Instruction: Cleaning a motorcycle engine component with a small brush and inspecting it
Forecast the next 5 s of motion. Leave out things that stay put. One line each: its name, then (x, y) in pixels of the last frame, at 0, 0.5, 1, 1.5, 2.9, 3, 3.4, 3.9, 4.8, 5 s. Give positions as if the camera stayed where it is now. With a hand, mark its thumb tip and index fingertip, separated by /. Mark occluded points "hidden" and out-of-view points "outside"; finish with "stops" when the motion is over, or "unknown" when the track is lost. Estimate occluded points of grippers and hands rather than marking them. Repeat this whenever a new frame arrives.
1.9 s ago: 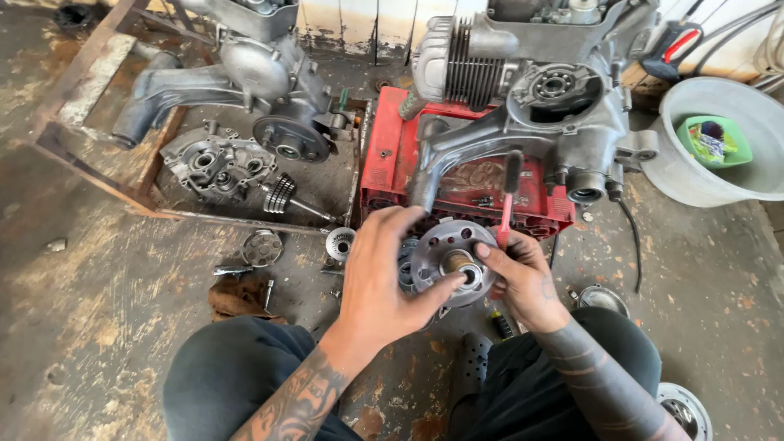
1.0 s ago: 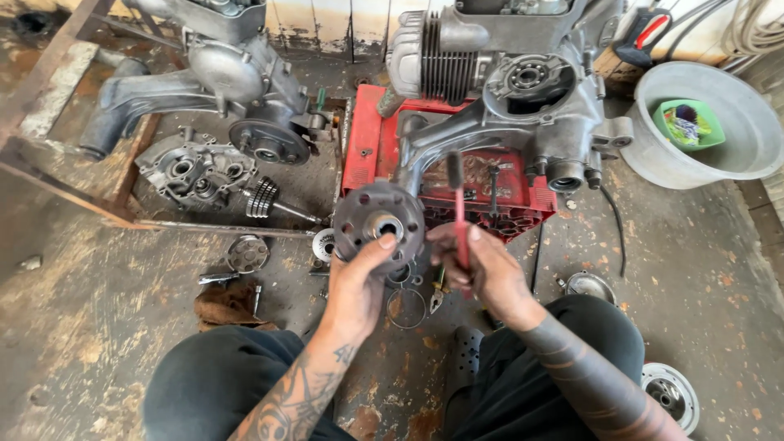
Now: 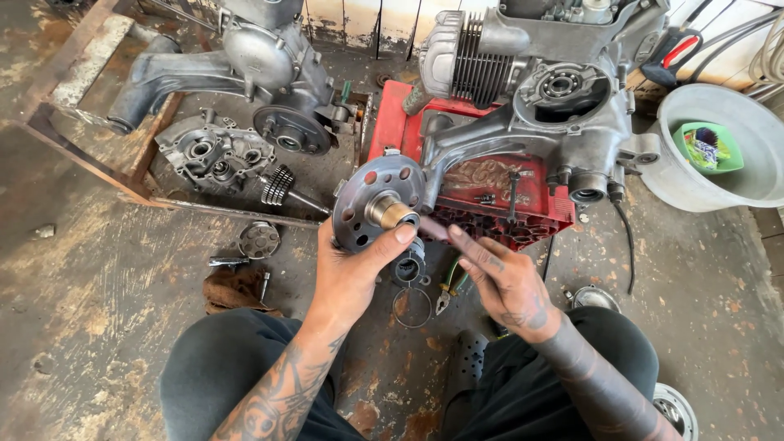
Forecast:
round metal clutch plate with hub: (381, 205) (380, 206) (380, 204) (378, 200) (384, 208) (389, 212) (393, 215) (421, 233) (409, 224) (396, 219)
small red-handled wire brush: (458, 243) (461, 241) (462, 242) (460, 241) (472, 247) (467, 243) (468, 242) (477, 237) (468, 230) (460, 237)
left hand: (414, 234)/(398, 232) (415, 232)/(399, 231) (411, 225)/(398, 227) (408, 218)/(396, 223) (421, 234)/(403, 225) (432, 244)/(414, 233) (432, 242)/(418, 224) (463, 265)/(447, 228) (447, 254)/(430, 233) (435, 253)/(416, 227)
right hand: (467, 260)/(447, 225) (469, 257)/(448, 220) (472, 257)/(451, 222) (470, 251)/(448, 219) (479, 260)/(461, 224) (474, 255)/(453, 224) (468, 252)/(452, 218) (475, 249)/(475, 207) (467, 253)/(464, 212) (460, 251)/(455, 219)

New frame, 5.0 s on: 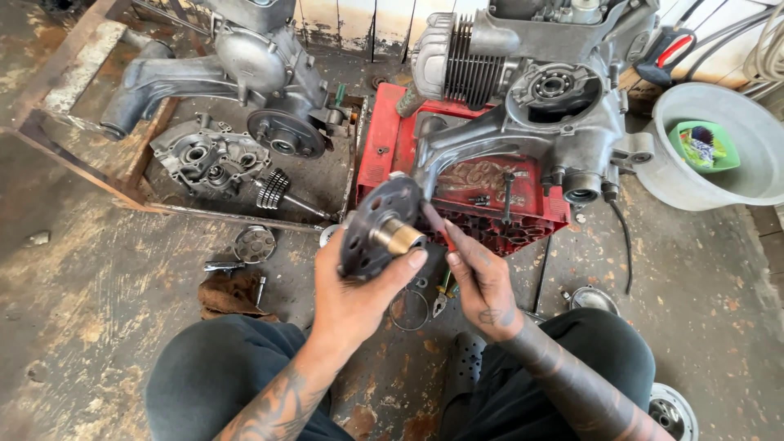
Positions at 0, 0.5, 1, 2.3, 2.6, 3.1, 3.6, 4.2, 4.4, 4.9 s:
round metal clutch plate with hub: (381, 228) (388, 243) (364, 221) (430, 266) (417, 257) (389, 234) (422, 260) (431, 269) (397, 244) (405, 247)
small red-handled wire brush: (450, 243) (465, 248) (463, 239) (463, 239) (470, 241) (483, 236) (493, 235) (474, 241) (476, 235) (477, 236)
left hand: (421, 261)/(401, 235) (430, 279)/(404, 204) (403, 240)/(387, 228) (466, 290)/(448, 270) (461, 281)/(441, 272) (430, 251)/(409, 248) (463, 285)/(447, 272) (472, 294)/(450, 271) (435, 265)/(418, 250) (442, 264)/(426, 254)
right hand: (450, 257)/(444, 224) (461, 261)/(462, 227) (455, 247)/(452, 216) (470, 245)/(456, 237) (480, 245)/(464, 237) (490, 239)/(474, 230) (501, 239)/(486, 230) (485, 245)/(470, 238) stops

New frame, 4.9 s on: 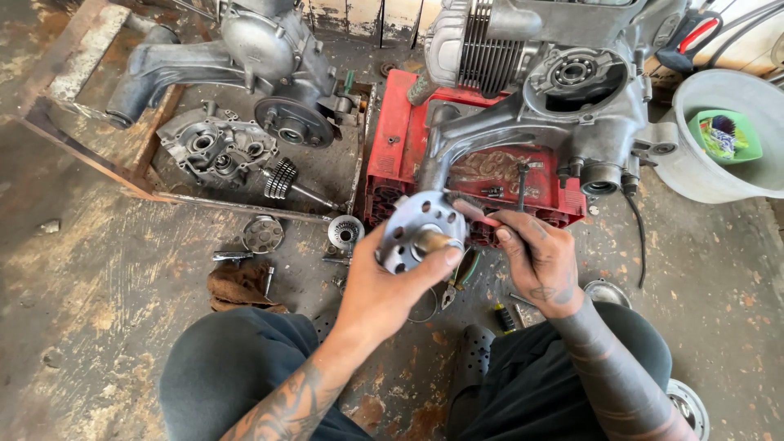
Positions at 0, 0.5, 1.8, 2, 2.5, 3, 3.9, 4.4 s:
round metal clutch plate with hub: (423, 235) (423, 237) (425, 240) (420, 235) (426, 244) (427, 244) (437, 248) (422, 243)
left hand: (462, 254)/(444, 242) (465, 259)/(445, 238) (471, 261)/(451, 237) (461, 257)/(444, 241) (469, 268)/(450, 245) (460, 274)/(451, 231) (467, 282)/(459, 237) (455, 275)/(445, 227)

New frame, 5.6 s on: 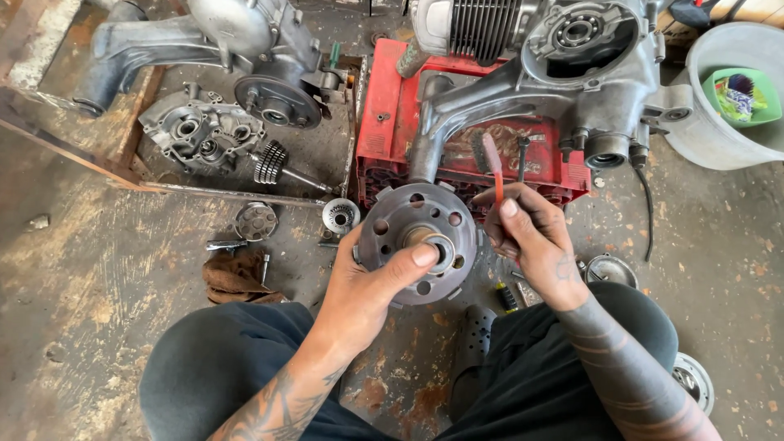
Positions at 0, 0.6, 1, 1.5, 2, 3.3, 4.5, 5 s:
round metal clutch plate with hub: (418, 243) (434, 251) (442, 234) (412, 231) (406, 221) (421, 229) (441, 223) (411, 214)
small red-handled wire brush: (499, 190) (484, 209) (495, 202) (464, 227) (477, 216) (484, 206) (508, 196) (483, 206)
left hand: (440, 254)/(432, 234) (452, 245)/(449, 224) (425, 233)/(457, 203) (431, 258)/(424, 231) (430, 256)/(413, 199) (458, 263)/(444, 247) (452, 254)/(447, 215) (429, 235)/(416, 210)
right hand: (510, 201)/(479, 199) (467, 228)/(473, 238) (483, 209)/(478, 226) (447, 254)/(438, 246) (487, 224)/(482, 217) (497, 210)/(487, 214) (495, 210)/(485, 215) (497, 208)/(459, 215)

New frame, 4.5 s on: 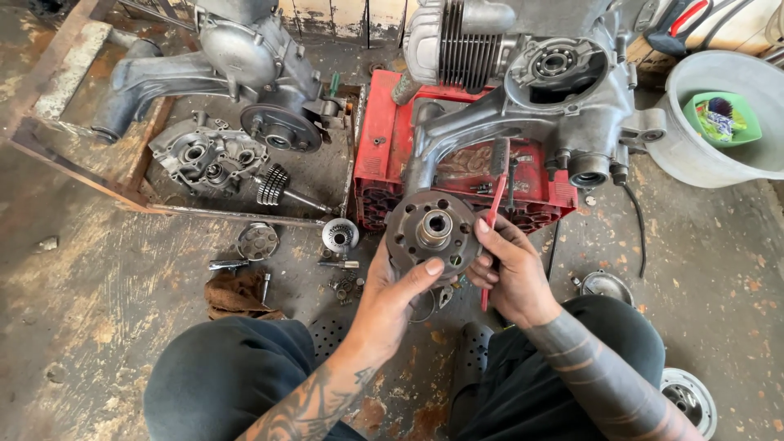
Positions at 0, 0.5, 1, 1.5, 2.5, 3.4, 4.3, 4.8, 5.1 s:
round metal clutch plate with hub: (432, 236) (404, 228) (420, 244) (398, 230) (424, 238) (397, 212) (414, 233) (428, 247) (432, 233)
small red-handled wire brush: (495, 211) (472, 220) (466, 221) (464, 220) (482, 204) (475, 212) (473, 215) (480, 214) (494, 212)
left hand: (440, 262)/(437, 228) (421, 246)/(409, 224) (449, 275)/(438, 250) (419, 259)/(408, 243) (456, 267)/(429, 226) (407, 232)/(381, 204) (437, 254)/(410, 217) (447, 266)/(426, 236) (451, 282)/(441, 249)
right hand: (483, 224)/(475, 229) (485, 221)/(450, 229) (473, 223)/(459, 225) (472, 223)/(462, 228) (471, 228)/(466, 233) (485, 218)/(468, 218) (480, 222)/(477, 216) (468, 241)/(461, 238) (477, 237)/(467, 234)

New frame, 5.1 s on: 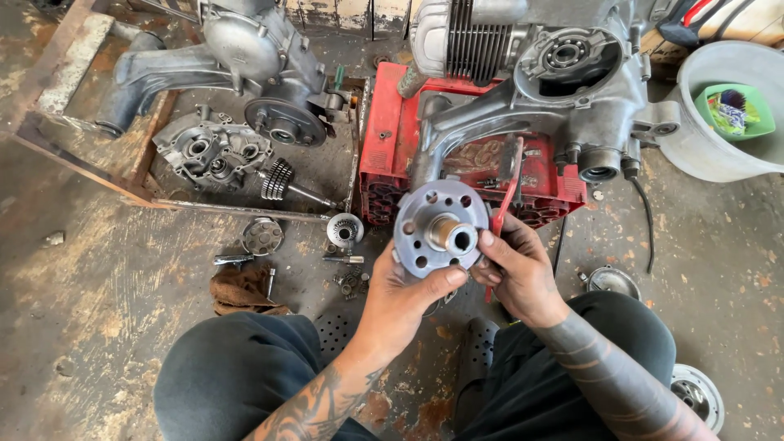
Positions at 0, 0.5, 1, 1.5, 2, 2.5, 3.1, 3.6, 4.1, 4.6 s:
round metal clutch plate with hub: (441, 229) (438, 237) (436, 242) (438, 242) (437, 240) (427, 235) (431, 239) (431, 240) (433, 241) (441, 247)
small red-handled wire brush: (503, 208) (508, 222) (502, 232) (503, 228) (502, 227) (504, 234) (503, 235) (503, 236) (503, 233) (505, 228)
left hand: (460, 278)/(450, 245) (418, 243)/(424, 238) (414, 236)/(425, 230) (426, 243)/(432, 236) (444, 246)/(444, 234) (416, 241)/(423, 229) (420, 244)/(425, 230) (427, 251)/(431, 234) (437, 255)/(441, 238) (452, 268)/(454, 242)
right hand: (486, 234)/(476, 231) (492, 246)/(481, 251) (490, 257)/(478, 263) (489, 255)/(482, 265) (490, 256)/(479, 263) (488, 259)/(477, 259) (485, 258)/(478, 261) (486, 260)/(479, 261) (484, 260)/(477, 261) (489, 255)/(478, 258)

